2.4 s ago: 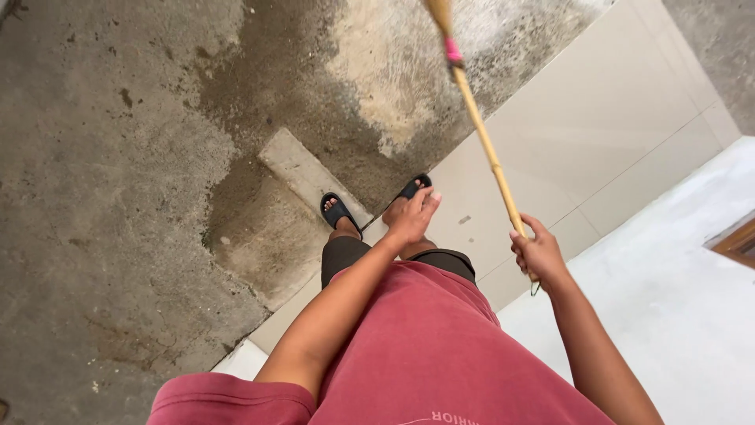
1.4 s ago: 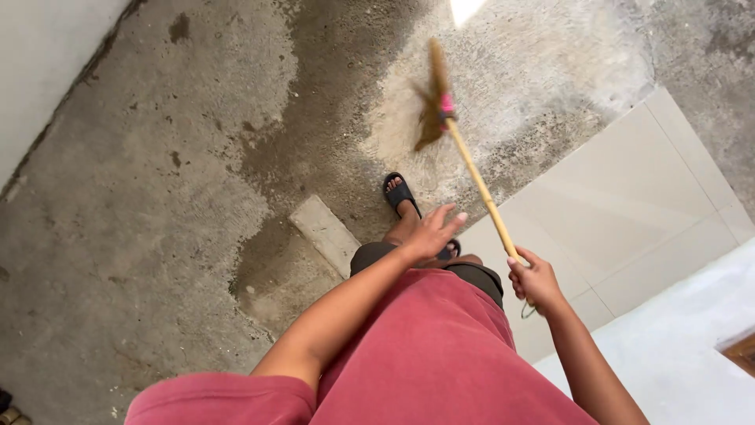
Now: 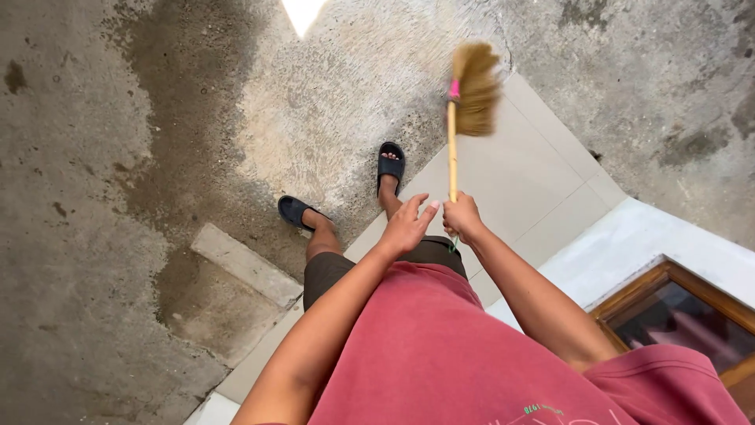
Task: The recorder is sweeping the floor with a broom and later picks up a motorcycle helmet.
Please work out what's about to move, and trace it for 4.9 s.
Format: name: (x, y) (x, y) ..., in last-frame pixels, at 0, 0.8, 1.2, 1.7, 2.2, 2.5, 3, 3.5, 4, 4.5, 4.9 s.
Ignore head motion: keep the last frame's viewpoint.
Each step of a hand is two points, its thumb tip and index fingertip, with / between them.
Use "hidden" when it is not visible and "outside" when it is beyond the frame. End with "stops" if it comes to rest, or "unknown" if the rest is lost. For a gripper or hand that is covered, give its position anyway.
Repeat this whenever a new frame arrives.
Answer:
straw broom with bamboo handle: (453, 124) (447, 90) (483, 117) (438, 125) (414, 142) (421, 161) (456, 143) (556, 43) (598, 55) outside outside
left hand: (431, 205)/(422, 195) (430, 207)/(422, 200) (437, 207)/(426, 197) (429, 209)/(424, 190) (412, 240)/(410, 221) (376, 242)/(376, 227) (393, 246)/(395, 229) (474, 152)/(466, 162) (548, 98)/(533, 120) (580, 8)/(546, 37) (584, 14)/(552, 35)
right hand: (447, 199)/(448, 201) (499, 180)/(486, 179) (484, 177)/(481, 181) (490, 215)/(486, 211) (429, 229)/(423, 223) (410, 261)/(419, 245) (417, 223)/(416, 208) (494, 157)/(495, 139) (522, 115)/(516, 104) (542, 18)/(528, 7) (552, 21)/(550, 9)

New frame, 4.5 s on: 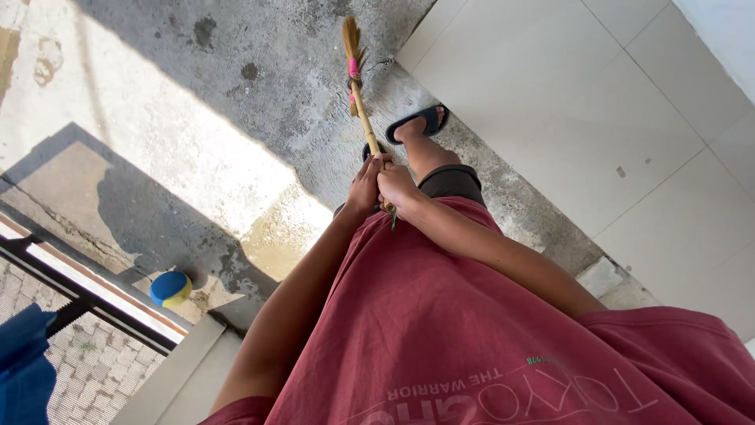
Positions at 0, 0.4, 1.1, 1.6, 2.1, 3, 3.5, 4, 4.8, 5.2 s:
straw broom with bamboo handle: (360, 106) (354, 91) (371, 132) (390, 154) (414, 337) (514, 386) (495, 411) (487, 394) (548, 409) outside
left hand: (375, 156)/(391, 160) (380, 155)/(390, 158) (411, 186)/(415, 181) (456, 230)/(458, 218) (495, 322)/(488, 307) (586, 393)/(574, 375) (540, 389)/(530, 372) (512, 390)/(507, 371) (543, 391)/(536, 373) (556, 422)/(546, 400)
right hand: (380, 171)/(373, 180) (384, 172)/(375, 169) (432, 174)/(434, 163) (483, 168)/(480, 163) (441, 306)/(442, 305) (507, 364)/(510, 357) (525, 390)/(508, 375) (476, 371)/(472, 365) (530, 387)/(530, 381) (490, 405)/(489, 402)

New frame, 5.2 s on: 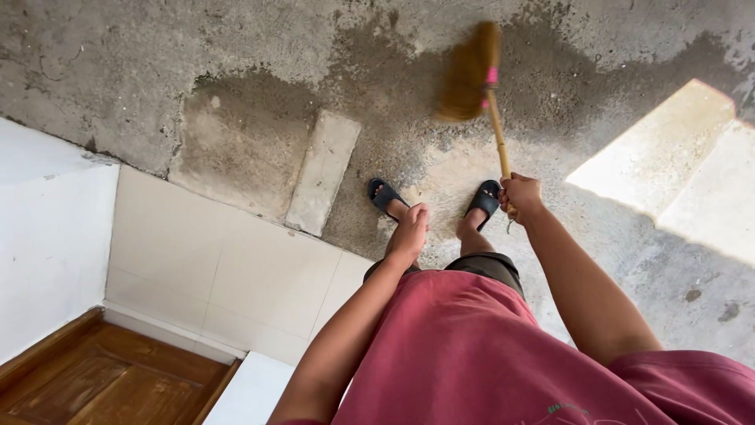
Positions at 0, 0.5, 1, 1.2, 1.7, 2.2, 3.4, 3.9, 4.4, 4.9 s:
straw broom with bamboo handle: (493, 111) (309, 159) (412, 3) outside outside (385, 34) (413, 112) (127, 56) outside outside
left hand: (420, 209)/(422, 207) (331, 191)/(350, 192) (368, 98)/(377, 107) (399, 51)/(406, 68) (320, 45)/(329, 64) (247, 31)/(264, 54) (324, 154)/(323, 159) (187, 81)/(206, 85) outside outside
right hand: (499, 180)/(496, 177) (355, 213)/(353, 204) (442, 67)/(437, 72) (514, 59)/(512, 60) (360, 59)/(362, 60) (396, 108)/(395, 111) (378, 177)/(379, 177) (204, 89)/(198, 103) (310, 3)/(309, 5) outside

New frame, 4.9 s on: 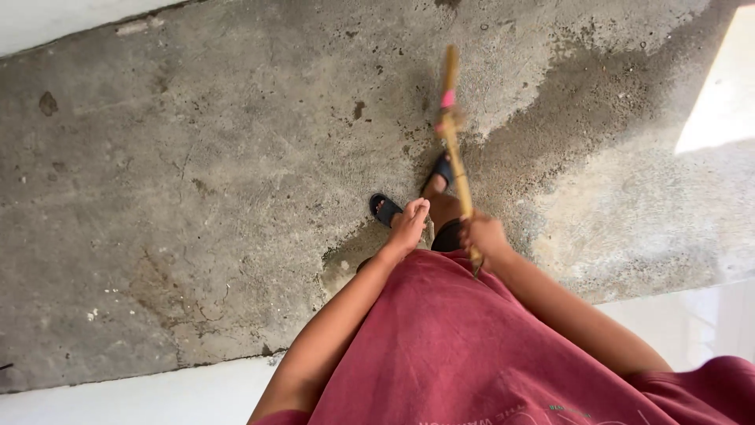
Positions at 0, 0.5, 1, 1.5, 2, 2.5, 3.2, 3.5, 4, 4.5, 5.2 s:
straw broom with bamboo handle: (453, 148) (364, 84) outside (290, 2) outside outside outside outside outside (545, 29) (479, 143)
left hand: (426, 202)/(423, 199) (383, 123)/(388, 133) (454, 17)/(456, 35) (330, 72)/(340, 94) outside/(295, 12) (330, 16)/(333, 45) outside/(508, 11) outside/(452, 2) outside outside/(416, 21) (475, 74)/(479, 80)
right hand: (467, 217)/(462, 222) (395, 110)/(399, 113) (563, 9)/(559, 16) (326, 61)/(319, 69) outside/(399, 5) (353, 50)/(361, 50) (599, 6)/(593, 14) (487, 19)/(488, 20) (384, 31)/(383, 35) (477, 78)/(489, 88) (470, 124)/(469, 120)

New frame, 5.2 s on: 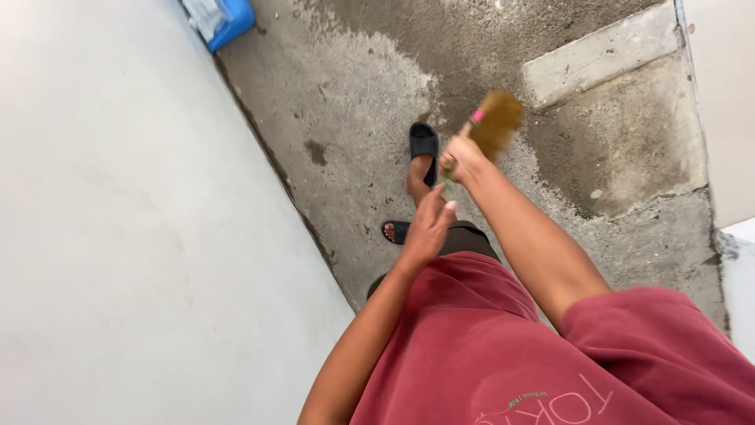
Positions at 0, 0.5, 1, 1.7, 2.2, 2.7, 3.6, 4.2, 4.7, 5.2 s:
straw broom with bamboo handle: (470, 128) outside (508, 62) outside outside outside outside outside outside outside
left hand: (452, 202)/(442, 182) (427, 60)/(413, 54) (482, 70)/(473, 76) outside outside outside outside outside outside outside
right hand: (451, 141)/(449, 146) (427, 32)/(429, 39) (483, 138)/(481, 145) outside (493, 43)/(493, 59) outside (612, 44)/(612, 43) (577, 29)/(580, 32) (581, 41)/(589, 50) (591, 13)/(586, 13)

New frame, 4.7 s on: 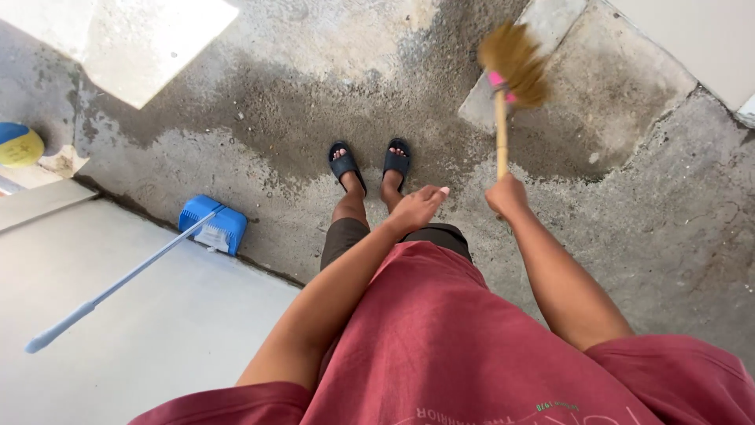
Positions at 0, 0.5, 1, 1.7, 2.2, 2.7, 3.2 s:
straw broom with bamboo handle: (500, 111) (405, 127) (393, 113) (176, 233) (77, 296) (98, 234) (52, 229)
blue long-handled dustpan: (211, 224) (211, 224) (211, 224) (211, 224) (211, 224) (71, 307) (73, 263)
left hand: (445, 190)/(440, 191) (433, 191)/(429, 184) (399, 189)/(403, 174) (214, 246)/(231, 235) (9, 335)/(25, 361) (62, 248)/(100, 241) (80, 180)/(93, 192)
right hand: (491, 189)/(503, 183) (485, 221)/(482, 204) (414, 180)/(420, 183) (235, 234)/(235, 248) (114, 295)/(114, 296) (138, 239)/(139, 241) (127, 195)/(133, 193)

